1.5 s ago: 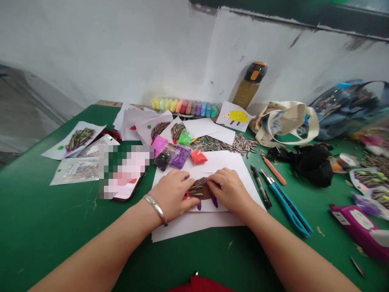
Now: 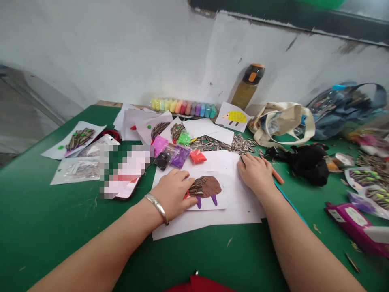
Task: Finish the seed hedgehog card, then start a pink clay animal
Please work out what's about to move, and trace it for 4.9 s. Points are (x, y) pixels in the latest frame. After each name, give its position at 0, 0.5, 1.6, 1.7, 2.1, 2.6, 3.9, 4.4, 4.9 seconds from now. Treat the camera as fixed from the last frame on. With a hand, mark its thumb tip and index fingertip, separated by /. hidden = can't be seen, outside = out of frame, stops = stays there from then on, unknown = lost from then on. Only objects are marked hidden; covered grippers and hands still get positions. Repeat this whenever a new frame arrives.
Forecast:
right hand: (242, 162)/(240, 163) (243, 164)/(237, 163) (211, 182)/(205, 184) (211, 182)/(206, 184) (209, 182)/(206, 186) (207, 183)/(205, 188) (239, 156)/(231, 151) (230, 148)/(228, 151) (230, 154)/(224, 155)

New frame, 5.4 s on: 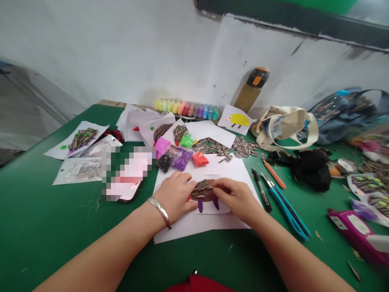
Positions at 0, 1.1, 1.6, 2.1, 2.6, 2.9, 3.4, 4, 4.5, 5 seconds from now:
striped sunflower seed: hidden hidden hidden hidden hidden hidden (222, 161) (219, 173) (207, 195) (206, 194)
right hand: (216, 189)/(211, 190) (213, 191)/(207, 193) (213, 189)/(211, 196) (211, 190)/(208, 197) (213, 191)/(213, 198) (212, 191)/(212, 198) (230, 167)/(221, 165) (223, 176)/(217, 177) (215, 197)/(207, 197) (214, 196)/(208, 200)

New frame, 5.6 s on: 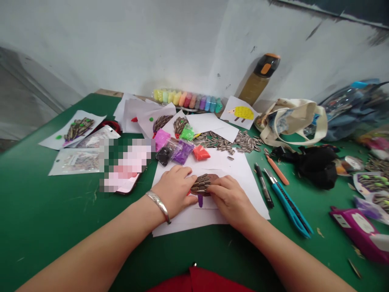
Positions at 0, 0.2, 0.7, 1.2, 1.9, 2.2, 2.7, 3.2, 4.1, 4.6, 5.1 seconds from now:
striped sunflower seed: (230, 158) (230, 158) (230, 158) (231, 157) (230, 163) (213, 176) stops
left hand: (197, 198)/(196, 184) (196, 198)/(196, 184) (196, 197)/(195, 183) (197, 197)/(194, 185) (197, 196)/(196, 184) (197, 197)/(197, 184) (196, 197)/(197, 183) (196, 196)/(200, 179) (196, 197)/(198, 181) (196, 197)/(197, 182) (190, 180)/(193, 180)
right hand: (213, 191)/(207, 195) (215, 190)/(211, 191) (213, 191)/(212, 196) (236, 161)/(230, 160) (234, 163)/(229, 164) (219, 180)/(212, 180) (221, 177)/(213, 176) stops

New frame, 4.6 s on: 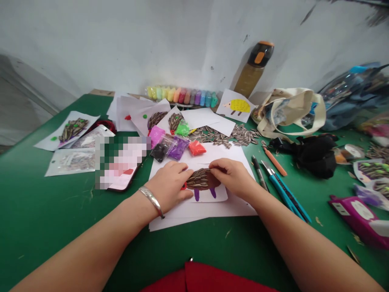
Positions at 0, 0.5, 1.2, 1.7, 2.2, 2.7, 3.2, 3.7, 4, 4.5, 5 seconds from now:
left hand: (192, 192)/(193, 177) (185, 175)/(188, 175) (185, 173)/(189, 169) (186, 174)/(189, 168) (185, 171)/(190, 169) (182, 173)/(194, 170) (182, 177)/(195, 174) stops

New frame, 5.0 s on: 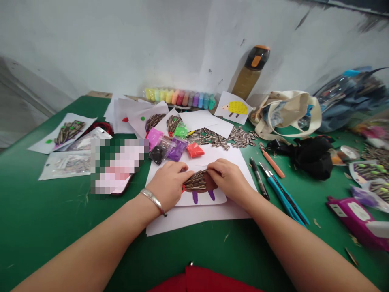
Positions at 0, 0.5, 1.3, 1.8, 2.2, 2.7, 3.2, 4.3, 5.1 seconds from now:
left hand: (181, 181)/(194, 175) (181, 177)/(194, 173) (184, 176)/(188, 178) (184, 174)/(187, 178) (185, 174)/(187, 179) (181, 175)/(188, 179) (180, 175)/(187, 178) (182, 177)/(186, 182) (183, 176)/(185, 182)
right hand: (211, 170)/(206, 174) (218, 164)/(213, 167) (217, 164)/(212, 168) (216, 165)/(211, 168) (213, 167)/(208, 169) (189, 174)/(188, 179) (189, 177)/(187, 181) (191, 175)/(191, 181) (191, 179)/(191, 181)

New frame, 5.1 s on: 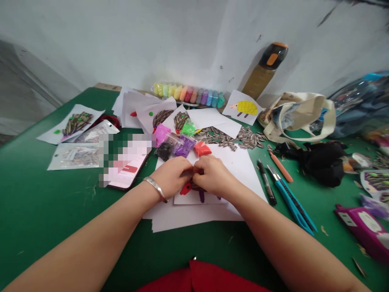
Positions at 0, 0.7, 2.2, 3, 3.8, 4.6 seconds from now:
striped sunflower seed: hidden hidden (236, 147) (216, 168) (213, 170) (212, 172)
right hand: (198, 177)/(198, 179) (200, 173)/(199, 181) (240, 148)/(232, 145) (224, 171)/(217, 168) (220, 171)/(214, 171) (218, 172)/(214, 176)

